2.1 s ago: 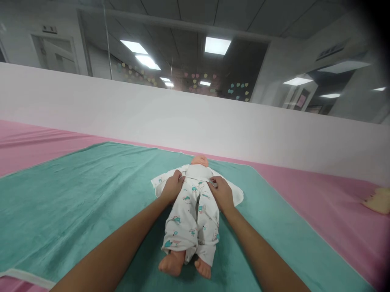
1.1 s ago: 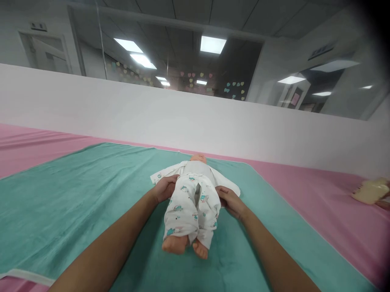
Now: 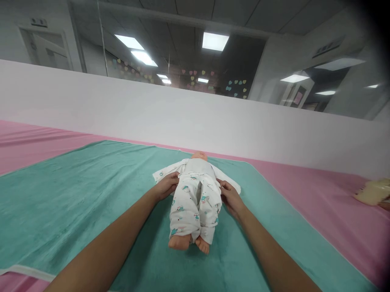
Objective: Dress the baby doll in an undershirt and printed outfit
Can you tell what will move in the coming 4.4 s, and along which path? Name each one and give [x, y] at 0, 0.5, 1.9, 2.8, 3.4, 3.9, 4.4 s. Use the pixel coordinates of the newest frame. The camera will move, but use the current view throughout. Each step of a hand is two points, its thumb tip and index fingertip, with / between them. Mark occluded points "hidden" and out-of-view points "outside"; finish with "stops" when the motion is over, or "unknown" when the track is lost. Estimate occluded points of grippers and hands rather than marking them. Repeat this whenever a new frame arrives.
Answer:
white printed baby pants: [196, 205] [194, 211] [194, 213] [193, 211] [193, 211] [194, 208] [194, 208]
left hand: [183, 182]/[181, 180] [184, 181]/[179, 179] [186, 180]/[185, 175] [186, 175]/[184, 177] [190, 171]/[186, 175] [192, 165]/[188, 167] [189, 181]/[187, 182]
right hand: [217, 187]/[221, 190] [219, 187]/[224, 190] [215, 188]/[213, 185] [217, 184]/[214, 184] [215, 180]/[214, 183] [219, 178]/[219, 184] [216, 184]/[214, 186]

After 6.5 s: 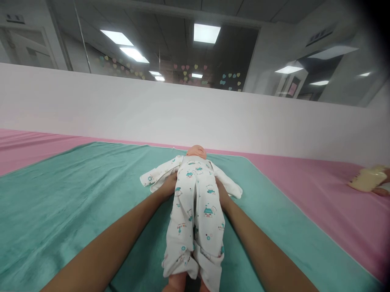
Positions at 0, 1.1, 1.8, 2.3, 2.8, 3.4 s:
white printed baby pants: [196, 213] [188, 204] [192, 203] [194, 206] [187, 206] [195, 209]
left hand: [186, 180]/[189, 179] [179, 180]/[178, 177] [176, 246]/[182, 238] [172, 270]/[175, 269] outside/[146, 276] outside/[204, 278]
right hand: [206, 181]/[202, 177] [207, 180]/[207, 169] [207, 185]/[208, 172] stops

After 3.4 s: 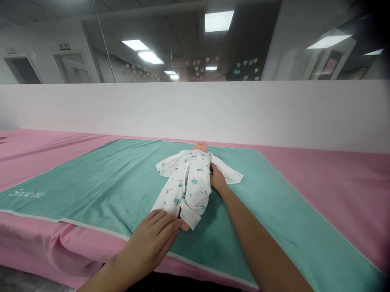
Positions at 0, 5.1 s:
baby doll: [196, 164] [186, 162]
white printed baby pants: [190, 187] [179, 196]
left hand: [176, 233]/[185, 226] [172, 172]/[177, 169]

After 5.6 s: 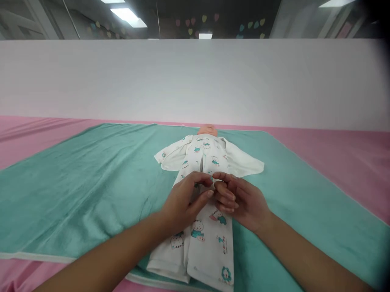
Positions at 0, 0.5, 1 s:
left hand: [209, 191]/[212, 181] [203, 184]/[209, 183] [200, 182]/[210, 184]
right hand: [228, 177]/[216, 176] [228, 180]/[208, 177] [226, 185]/[205, 179]

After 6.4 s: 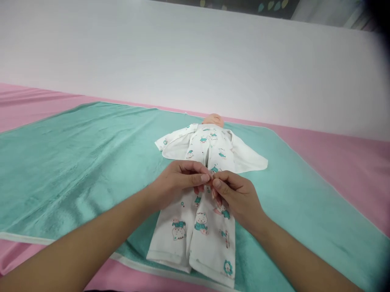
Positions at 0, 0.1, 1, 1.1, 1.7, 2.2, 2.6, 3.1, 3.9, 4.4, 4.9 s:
left hand: [210, 178]/[210, 182] [210, 179]/[210, 183] [210, 176]/[208, 183] [212, 179]/[208, 182] [215, 189]/[208, 191] [212, 182]/[211, 192] [207, 172]/[212, 178] [202, 166]/[211, 161] [207, 176]/[215, 162] [209, 182]/[216, 162] [206, 174]/[213, 157]
right hand: [216, 181]/[213, 188] [215, 180]/[212, 186] [214, 177]/[213, 186] [214, 177]/[213, 186] [212, 183]/[211, 191] [214, 182]/[212, 192] [218, 181]/[209, 180] [212, 198]/[208, 166] [216, 196]/[217, 161] [209, 196]/[220, 158] [209, 197]/[217, 159]

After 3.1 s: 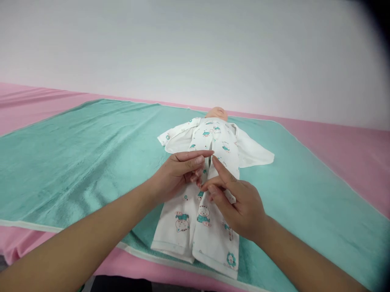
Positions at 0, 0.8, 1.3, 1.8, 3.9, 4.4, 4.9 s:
left hand: [204, 159]/[213, 154] [209, 168]/[217, 154] [211, 174]/[219, 155] [207, 167]/[215, 149] [184, 142]/[190, 144] [189, 150]/[193, 151] [196, 159]/[215, 149]
right hand: [215, 190]/[210, 158] [218, 189]/[219, 152] stops

